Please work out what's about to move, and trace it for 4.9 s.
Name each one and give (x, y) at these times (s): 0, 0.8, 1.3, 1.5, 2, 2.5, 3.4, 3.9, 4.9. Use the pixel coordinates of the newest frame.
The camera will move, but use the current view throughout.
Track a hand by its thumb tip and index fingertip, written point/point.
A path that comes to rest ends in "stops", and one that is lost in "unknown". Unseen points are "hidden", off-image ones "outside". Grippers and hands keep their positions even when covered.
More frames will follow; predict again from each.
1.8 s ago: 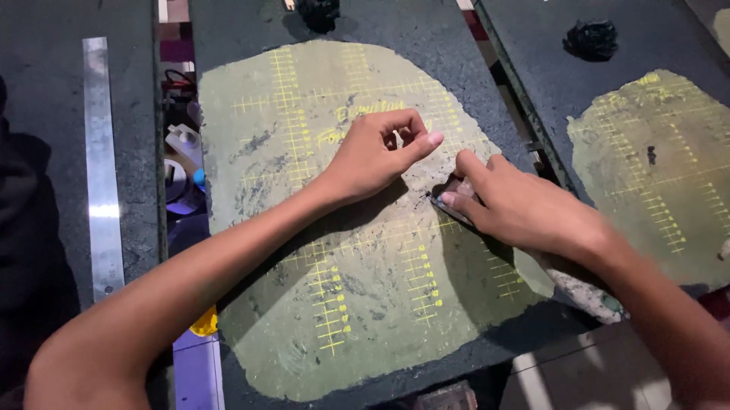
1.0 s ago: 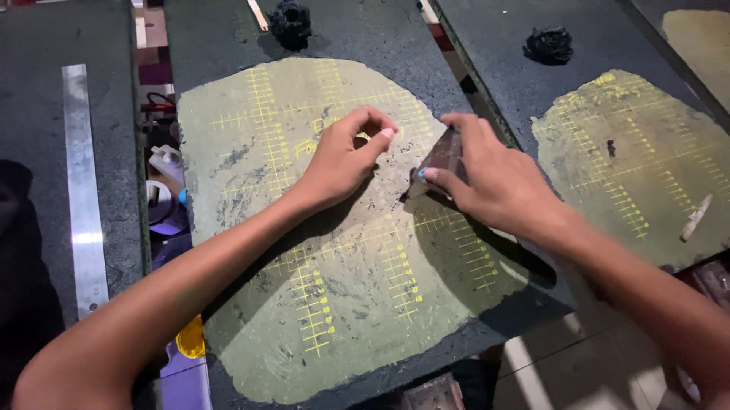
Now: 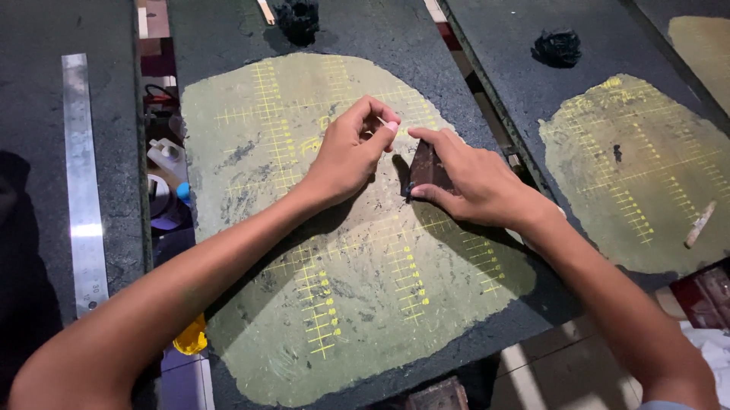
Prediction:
metal putty knife with paint-crusted handle: (456, 188) (470, 182) (462, 187) (462, 191) (468, 188) (478, 167) (442, 155) (442, 150) (470, 144)
left hand: (390, 124)/(396, 120) (390, 127)/(397, 124) (392, 130)/(397, 126) (394, 130)/(400, 126) (397, 131)/(402, 129) (395, 131)/(399, 127) (385, 119)/(391, 115) (378, 113)/(384, 108) (382, 115)/(381, 121)
right hand: (414, 189)/(412, 131) (432, 157)/(433, 120) (417, 189)/(434, 149) (418, 190)/(435, 149) (415, 193)/(427, 153) (424, 159)/(438, 122) (401, 190)/(382, 142) (402, 184)/(386, 141) (429, 165)/(410, 116)

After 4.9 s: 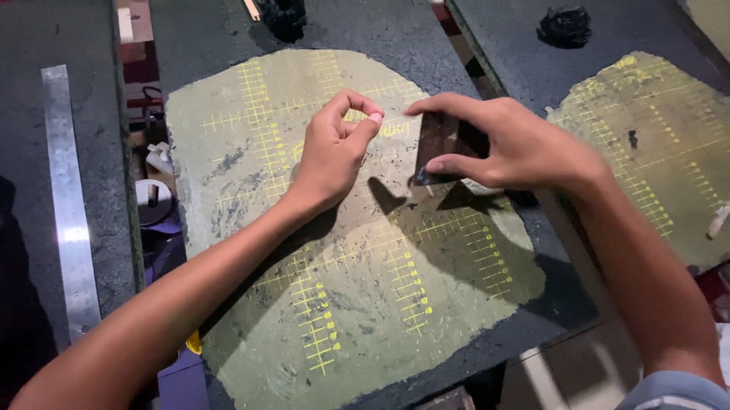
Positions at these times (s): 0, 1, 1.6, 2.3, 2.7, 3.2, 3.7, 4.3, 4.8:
metal putty knife with paint-crusted handle: (473, 146) (461, 192) (458, 193) (451, 106) (352, 51) outside (348, 11) outside outside
left hand: (377, 116)/(376, 123) (407, 208)/(425, 141) (408, 208)/(422, 141) (340, 82)/(353, 82) (279, 74)/(300, 112) (320, 79)/(320, 121) (335, 84)/(319, 125) (338, 80)/(327, 126) (332, 76)/(327, 116)
right hand: (429, 170)/(407, 117) (430, 202)/(429, 148) (423, 194)/(418, 148) (410, 95)/(420, 53) (331, 51)/(334, 11) outside (330, 3)/outside outside outside

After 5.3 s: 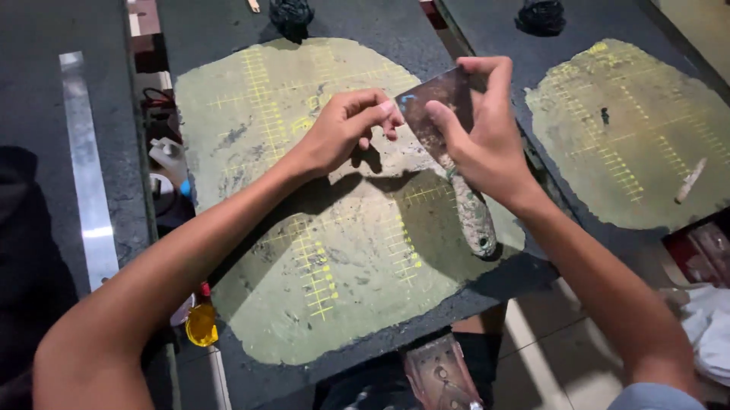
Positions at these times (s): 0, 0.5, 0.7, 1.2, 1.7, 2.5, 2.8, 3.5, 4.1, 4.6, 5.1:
metal putty knife with paint-crusted handle: (449, 154) (442, 136) (503, 108) (435, 230) (413, 243) (404, 232) (402, 231) (409, 239) (415, 232) (412, 219) (410, 227)
left hand: (391, 106)/(398, 125) (390, 84)/(387, 106) (421, 123)/(417, 90) (384, 252)/(341, 222) (406, 294)/(387, 284) (404, 289)/(385, 278) (405, 288)/(394, 281) (411, 283)/(402, 289) (417, 296)/(410, 276) (418, 291)/(412, 267) (416, 297)/(410, 274)
right hand: (427, 104)/(458, 71) (462, 199)/(474, 122) (584, 130)/(576, 114) (422, 130)/(398, 141) (384, 154)/(385, 159) (373, 151)/(378, 156) (369, 151)/(379, 157) (387, 145)/(380, 162) (390, 152)/(391, 162) (383, 151)/(386, 161) (378, 161)/(383, 166)

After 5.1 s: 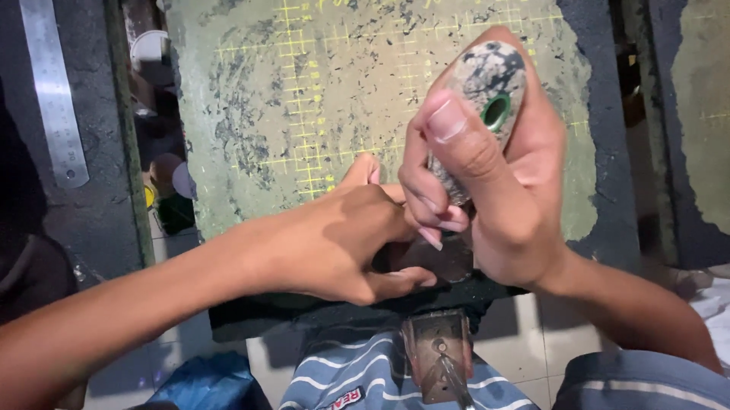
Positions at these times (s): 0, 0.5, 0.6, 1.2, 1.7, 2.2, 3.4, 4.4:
metal putty knife with paint-crusted handle: (451, 211) (541, 248) (628, 258) (511, 184) (488, 182) (492, 188) (502, 189) (496, 193)
left hand: (431, 287)/(431, 252) (477, 305)/(464, 307) (558, 333)/(479, 315) (515, 260)/(451, 269) (478, 262)/(428, 272) (484, 264)/(431, 279) (501, 264)/(470, 253) (499, 262)/(469, 255)
right hand: (431, 115)/(438, 119) (699, 68)/(553, 99) outside/(656, 120) (504, 252)/(530, 253) (498, 254)/(523, 251) (497, 254)/(514, 260) (503, 241)/(515, 212) (504, 245)/(508, 236)

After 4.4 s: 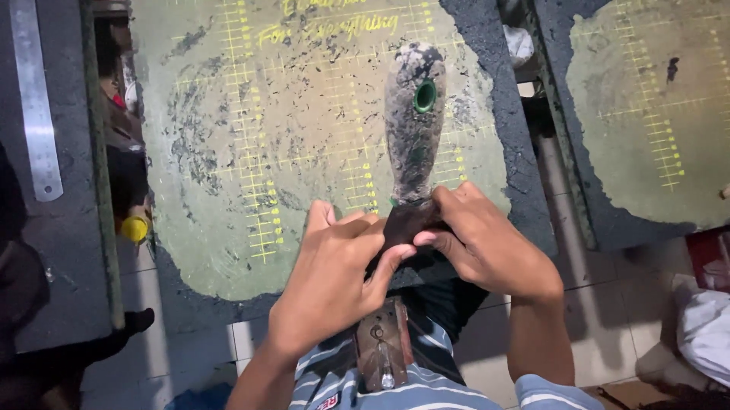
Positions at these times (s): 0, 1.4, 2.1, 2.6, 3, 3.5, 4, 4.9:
metal putty knife with paint-crusted handle: (412, 191) (464, 174) (460, 174) (458, 183) (472, 192) (544, 281) (396, 195) outside
left hand: (410, 248)/(391, 245) (451, 231)/(428, 235) (452, 234)/(428, 244) (456, 244)/(431, 247) (464, 247)/(447, 249) (415, 230)/(419, 221) (356, 120)/(340, 118) outside
right hand: (423, 236)/(435, 231) (476, 210)/(473, 204) (468, 214)/(488, 218) (470, 219)/(488, 227) (471, 226)/(488, 221) (482, 276)/(471, 251) (380, 168)/(360, 151) outside

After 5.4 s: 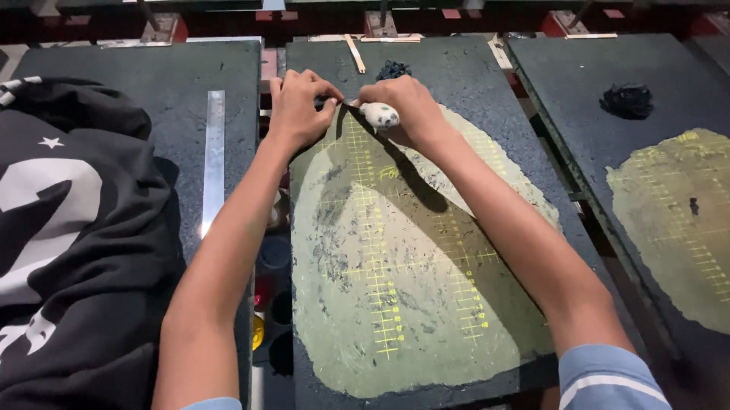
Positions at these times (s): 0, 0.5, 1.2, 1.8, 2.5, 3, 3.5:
metal putty knife with paint-crusted handle: (370, 113) (375, 107) (416, 67) (409, 98) (405, 104) (425, 73) (393, 118)
left hand: (335, 99)/(341, 102) (307, 84)/(313, 78) (299, 67)/(288, 77) (303, 68)/(285, 80) (309, 70)/(283, 83) stops
right hand: (379, 120)/(359, 108) (384, 106)/(361, 102) (413, 78)/(407, 68) (416, 93)/(406, 99) (418, 108)/(403, 98) (435, 87)/(426, 71) (432, 112)/(417, 113)

